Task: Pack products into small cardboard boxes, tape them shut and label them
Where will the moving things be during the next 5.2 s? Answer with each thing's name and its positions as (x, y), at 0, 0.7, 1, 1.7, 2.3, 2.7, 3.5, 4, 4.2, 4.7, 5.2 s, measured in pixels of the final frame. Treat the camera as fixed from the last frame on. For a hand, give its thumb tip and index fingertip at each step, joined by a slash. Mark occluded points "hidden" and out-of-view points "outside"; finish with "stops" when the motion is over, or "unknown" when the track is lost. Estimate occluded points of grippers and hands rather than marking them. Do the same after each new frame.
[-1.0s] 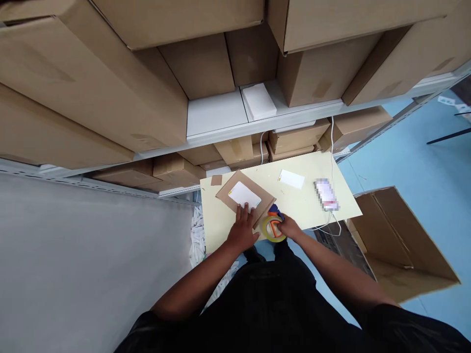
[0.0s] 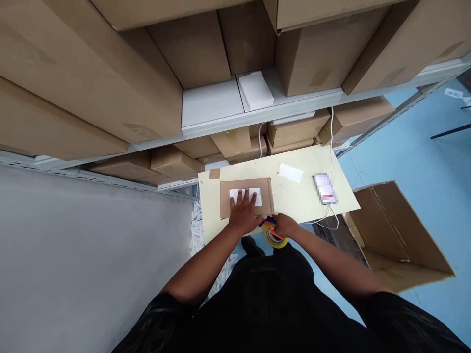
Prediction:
tape dispenser with yellow roll: (274, 232) (252, 242) (285, 228) (225, 116) (214, 109) (214, 104) stops
left hand: (263, 215)/(253, 193) (245, 216)/(240, 198) (245, 217)/(240, 198) (244, 218)/(240, 198) (244, 220)/(241, 199) (232, 214)/(224, 203) (222, 214)/(221, 205) (220, 215)/(221, 206) (220, 215)/(221, 206) (244, 207)/(248, 203) (299, 181)/(294, 180)
right hand: (277, 231)/(271, 220) (254, 237)/(245, 226) (291, 221)/(282, 211) (230, 113)/(231, 107) (223, 102)/(227, 92) unknown

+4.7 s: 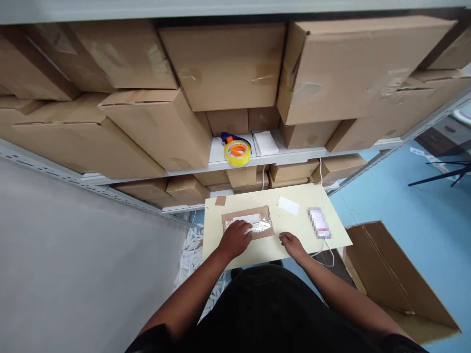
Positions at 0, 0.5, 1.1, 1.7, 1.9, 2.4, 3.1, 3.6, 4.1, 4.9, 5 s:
white adhesive label: (288, 205) (288, 205) (287, 201) (289, 203) (287, 206) (292, 208) (292, 206) (292, 217) (291, 199) (293, 209) (292, 214)
left hand: (250, 232)/(253, 228) (297, 213)/(293, 212) (292, 211)/(291, 210) (294, 211)/(286, 207) (286, 204)/(279, 199) (286, 200)/(284, 202) (292, 216)/(293, 220) (283, 218)/(284, 224) (287, 197)/(282, 198) (299, 230)/(294, 224) (284, 226)/(283, 225)
right hand: (280, 235)/(278, 237) (297, 247)/(294, 248) (303, 249)/(299, 250) (301, 243)/(297, 245) (300, 243)/(297, 244) (301, 240)/(297, 241) (301, 223)/(295, 211) (299, 225)/(295, 210) (302, 220)/(301, 210) (295, 201)/(288, 200) (292, 207)/(287, 207)

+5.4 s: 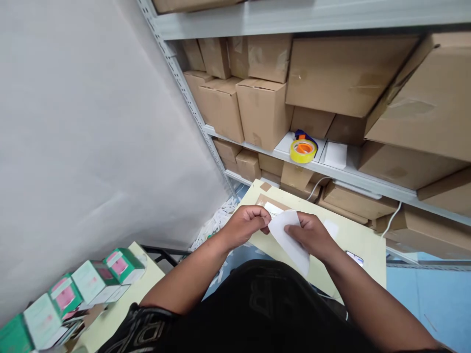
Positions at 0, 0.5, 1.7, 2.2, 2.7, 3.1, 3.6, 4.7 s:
white adhesive label: (290, 240) (239, 264) (226, 224) (226, 234) (235, 235) (242, 233) (269, 225) (271, 216)
left hand: (270, 220)/(271, 226) (215, 236)/(216, 240) (216, 238)/(218, 244) (190, 217)/(194, 219) (213, 230)/(214, 225) (229, 235)/(230, 238) (253, 222)/(252, 227) (254, 212)/(254, 209)
right hand: (284, 227)/(280, 227) (214, 252)/(226, 258) (222, 236)/(221, 245) (233, 235)/(232, 242) (235, 232)/(236, 238) (241, 236)/(244, 237) (279, 235)/(281, 245) (286, 225)/(290, 223)

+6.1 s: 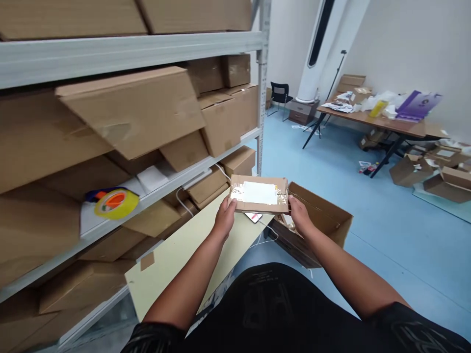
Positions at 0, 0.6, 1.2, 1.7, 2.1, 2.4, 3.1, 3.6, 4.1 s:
flat brown cardboard box: (259, 193) (313, 195) (319, 235) (319, 235) (319, 235) hidden hidden hidden hidden
white adhesive label: (259, 192) (321, 187) (318, 210) hidden hidden hidden hidden hidden hidden
left hand: (234, 198)/(234, 193) (302, 178)/(301, 178) (304, 181)/(304, 187) (284, 209)/(283, 214) (257, 261)/(259, 259) outside outside unknown
right hand: (290, 195)/(283, 197) (351, 197)/(339, 199) unknown

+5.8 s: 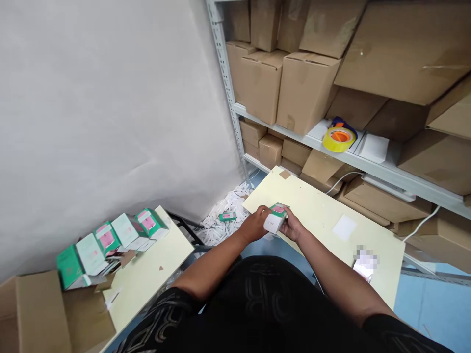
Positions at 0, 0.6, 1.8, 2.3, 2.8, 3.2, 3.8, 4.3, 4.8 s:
small green and pink product box: (276, 218) (287, 203) (289, 199) (290, 199) (286, 200) (281, 198) stops
white cylindrical bottle: hidden hidden (287, 202) (289, 202) (291, 182) (300, 184) (317, 193) (304, 196) (284, 183)
left hand: (269, 226)/(273, 212) (283, 202)/(287, 195) (279, 194)/(285, 191) (288, 207)/(286, 199) (290, 185)/(294, 174) (290, 158)/(295, 153) (325, 192)/(315, 183) (319, 197)/(309, 186) (288, 184)/(286, 174)
right hand: (283, 208)/(276, 212) (284, 214)/(293, 203) (295, 207)/(295, 201) (285, 211)/(294, 196) (284, 207)/(295, 191) (312, 196)/(299, 192) (316, 216)/(320, 205) (302, 218)/(311, 207) (280, 201)/(289, 197)

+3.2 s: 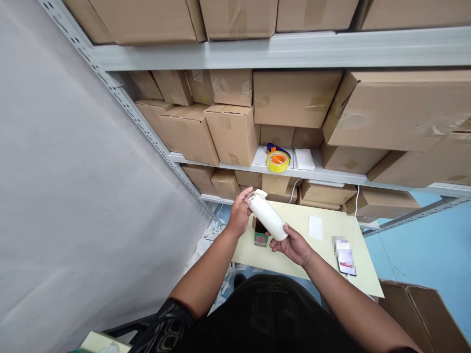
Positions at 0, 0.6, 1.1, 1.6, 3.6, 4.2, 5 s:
white cylindrical bottle: (269, 217) (286, 222) (278, 231) (254, 227) (239, 239) (246, 228) (270, 242)
left hand: (249, 198)/(252, 188) (293, 221)/(281, 212) (290, 230)/(277, 218) (259, 232)/(253, 217) (238, 246)/(245, 221) (244, 233)/(247, 217) (254, 229)/(257, 225)
right hand: (284, 224)/(271, 223) (296, 248)/(294, 230) (286, 256)/(288, 237) (259, 251)/(265, 237) (191, 328)/(184, 292) (241, 254)/(251, 243) (276, 224)/(285, 212)

